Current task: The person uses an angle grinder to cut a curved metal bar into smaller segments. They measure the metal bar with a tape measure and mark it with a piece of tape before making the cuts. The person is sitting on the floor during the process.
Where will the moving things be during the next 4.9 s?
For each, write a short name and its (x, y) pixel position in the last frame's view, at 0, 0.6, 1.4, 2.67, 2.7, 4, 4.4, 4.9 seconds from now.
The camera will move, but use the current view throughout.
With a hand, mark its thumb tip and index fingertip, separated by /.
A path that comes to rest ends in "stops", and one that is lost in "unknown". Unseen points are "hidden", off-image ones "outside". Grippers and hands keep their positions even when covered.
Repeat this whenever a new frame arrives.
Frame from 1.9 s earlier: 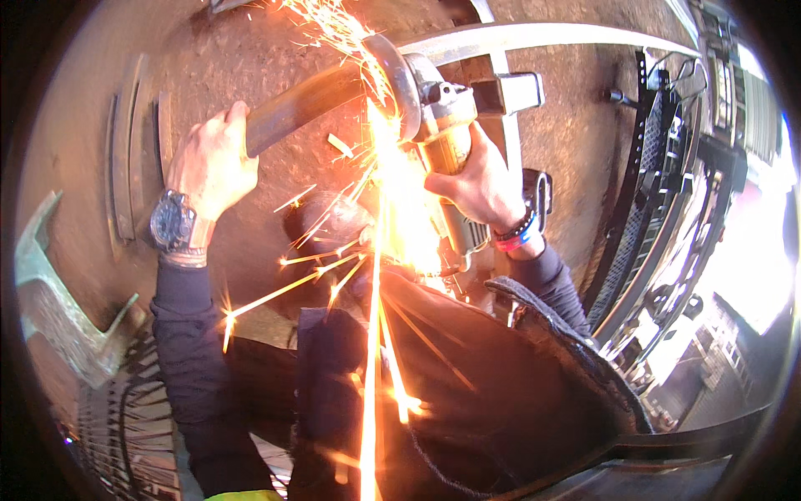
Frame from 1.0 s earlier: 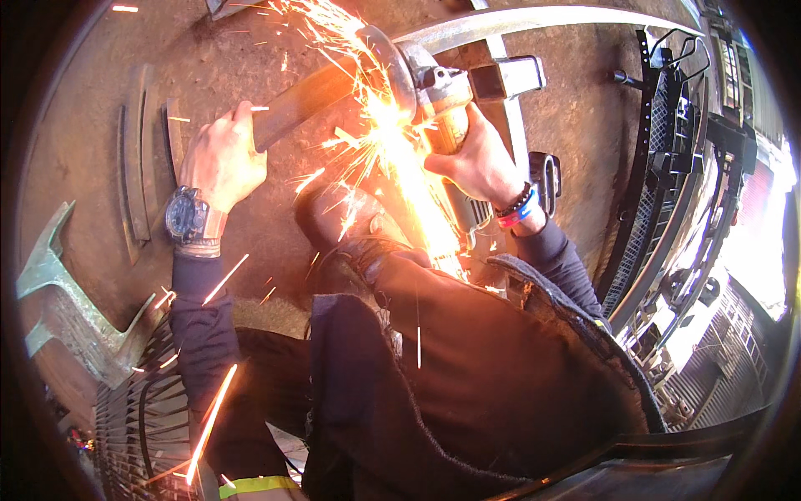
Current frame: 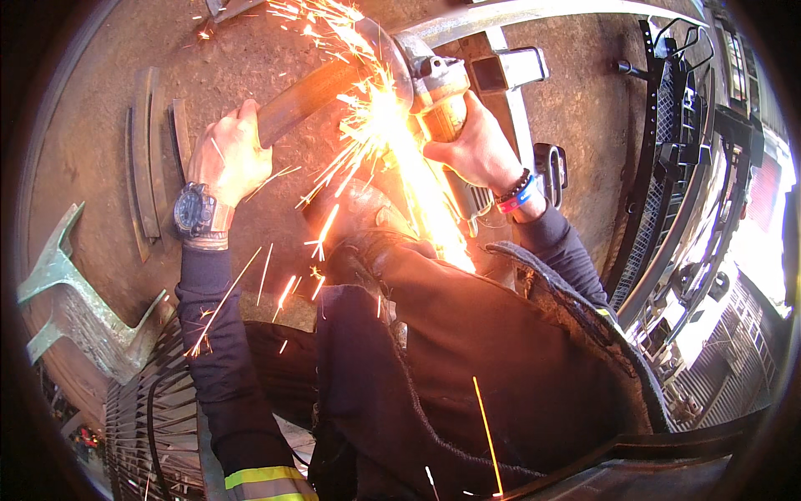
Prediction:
orange angle grinder: (438, 110) (436, 108) (434, 107) (450, 119) (450, 119) (453, 126) (458, 109) (448, 107)
right hand: (426, 143)/(450, 108) (423, 144)/(446, 110) (424, 146)/(453, 112) (439, 156)/(461, 116) (438, 156)/(460, 116) (444, 169)/(470, 128) (444, 154)/(463, 114) (434, 150)/(455, 108)

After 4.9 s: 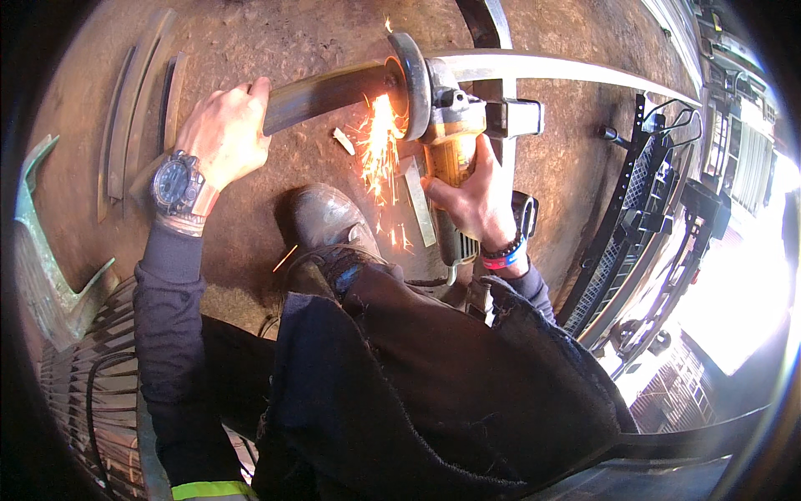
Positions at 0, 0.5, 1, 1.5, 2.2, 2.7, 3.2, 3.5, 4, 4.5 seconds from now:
orange angle grinder: (451, 142) (449, 142) (450, 126) (482, 166) (462, 163) (466, 163) (467, 162) (465, 159) (462, 150) (460, 143)
long metal angle bar: (478, 65) (482, 64) (487, 65) (493, 64) (485, 68) (484, 71) (487, 74) stops
left hand: (250, 130)/(257, 88) (251, 130)/(257, 90) (252, 133)/(255, 94) (294, 128)/(267, 103) (287, 132)/(260, 109) (291, 131)/(263, 110) (286, 134)/(265, 114) (284, 136)/(262, 119) stops
right hand: (427, 180)/(455, 143) (427, 177)/(458, 138) (427, 169)/(458, 135) (454, 208)/(510, 134) (440, 205)/(481, 131) (442, 204)/(484, 130) (447, 203)/(490, 131) (445, 202)/(489, 126) (444, 194)/(492, 119) (443, 184)/(493, 113)

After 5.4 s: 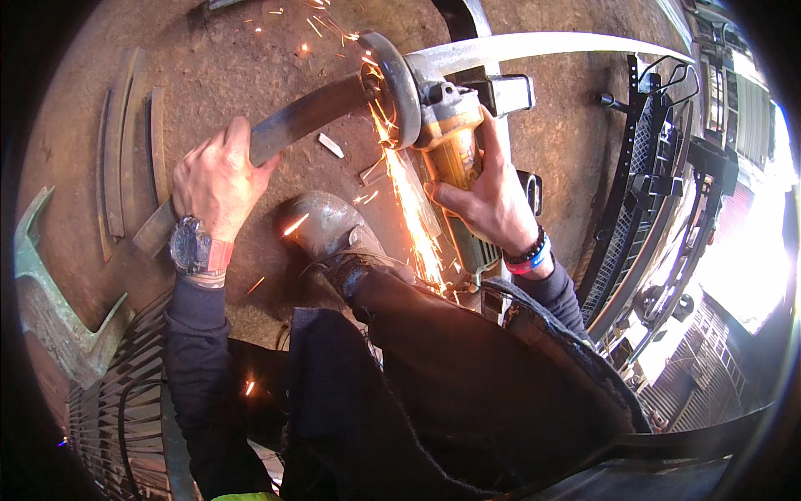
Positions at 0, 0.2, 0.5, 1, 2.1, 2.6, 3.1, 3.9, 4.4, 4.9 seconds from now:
orange angle grinder: (448, 140) (444, 126) (442, 120) (445, 135) (443, 130) (448, 141) (446, 122) (446, 126) (449, 139) (444, 122)
right hand: (435, 187)/(477, 103) (432, 171)/(474, 89) (431, 166)/(472, 85) (438, 184)/(474, 103) (435, 177)/(479, 95) (443, 190)/(484, 108) (437, 172)/(482, 89) (436, 177)/(484, 93) (441, 190)/(485, 106) (437, 173)/(476, 92)

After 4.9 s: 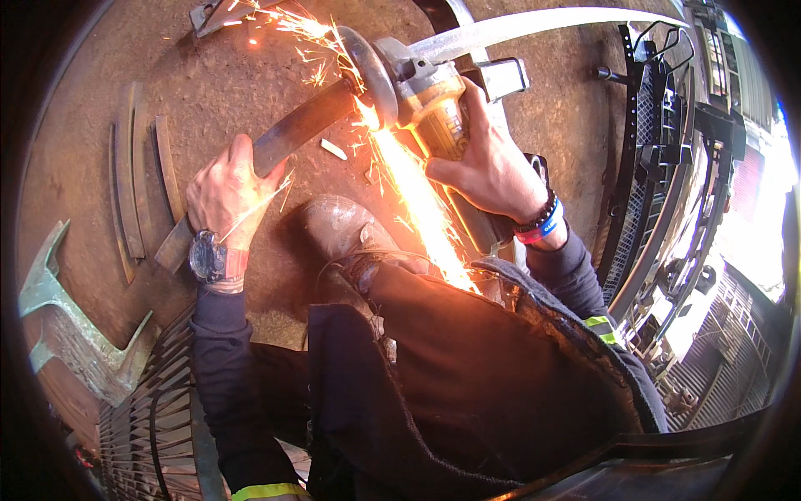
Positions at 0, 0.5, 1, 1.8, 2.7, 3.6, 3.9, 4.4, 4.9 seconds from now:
long metal angle bar: (466, 38) (464, 40) (465, 39) (465, 40) (467, 39) (485, 36) (475, 39) stops
right hand: (433, 163)/(462, 80) (438, 176)/(470, 91) (434, 174)/(468, 87) (432, 166)/(467, 82) (437, 178)/(474, 94) (430, 176)/(463, 98) (430, 173)/(467, 94) (432, 172)/(467, 91) (431, 168)/(464, 87)

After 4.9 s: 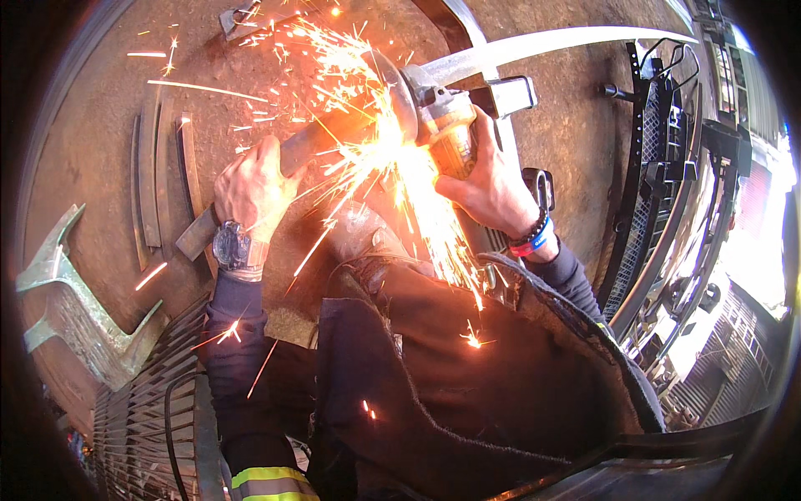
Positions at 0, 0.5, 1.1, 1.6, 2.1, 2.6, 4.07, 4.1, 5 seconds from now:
orange angle grinder: (447, 135) (443, 128) (444, 127) (461, 116) (496, 100) (334, 30) (264, 196) stops
long metal angle bar: (482, 58) (485, 55) (488, 55) (537, 44) stops
short metal angle bar segment: hidden hidden hidden (284, 148) (156, 154) (147, 173) stops
left hand: (297, 169)/(272, 152) (298, 168)/(272, 155) (298, 167)/(271, 155) (286, 162)/(263, 152) (177, 176)/(140, 182) (335, 191)/(309, 127) outside outside (244, 342)/(228, 326)
right hand: (442, 177)/(475, 103) (441, 175)/(477, 100) (440, 175)/(479, 101) (445, 156)/(480, 88) (475, 126)/(504, 79) (321, 46)/(324, 20) (358, 350)/(311, 318) (531, 453)/(409, 419) (432, 242)/(426, 251)

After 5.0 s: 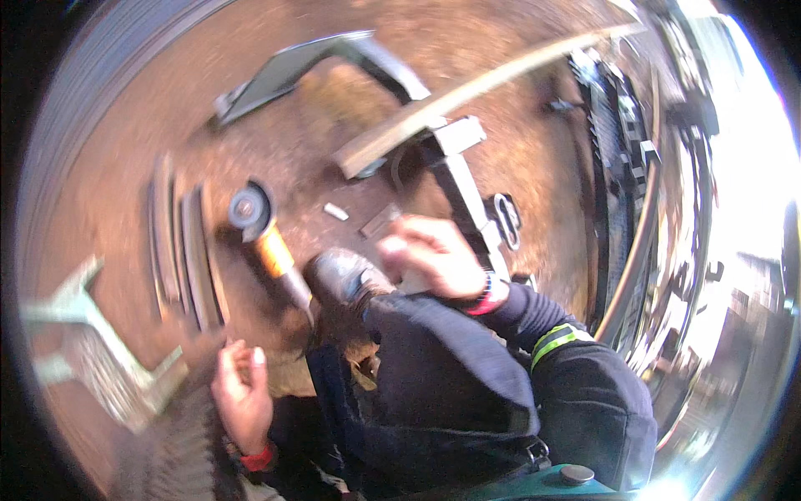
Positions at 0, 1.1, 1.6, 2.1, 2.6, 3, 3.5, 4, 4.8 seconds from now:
left hand: (257, 360)/(243, 351) (290, 279)/(282, 285) (290, 321)/(287, 319) (345, 497)/(330, 492) outside (251, 498)/(248, 499) (219, 447)/(219, 443) (220, 467)/(219, 460) outside
right hand: (396, 258)/(397, 270) (332, 290)/(335, 268) (69, 261)/(78, 241) (120, 277)/(124, 267) (81, 218)/(93, 208) (50, 167)/(62, 153) (161, 35)/(192, 16) (92, 99)/(128, 64) (330, 452)/(293, 468)

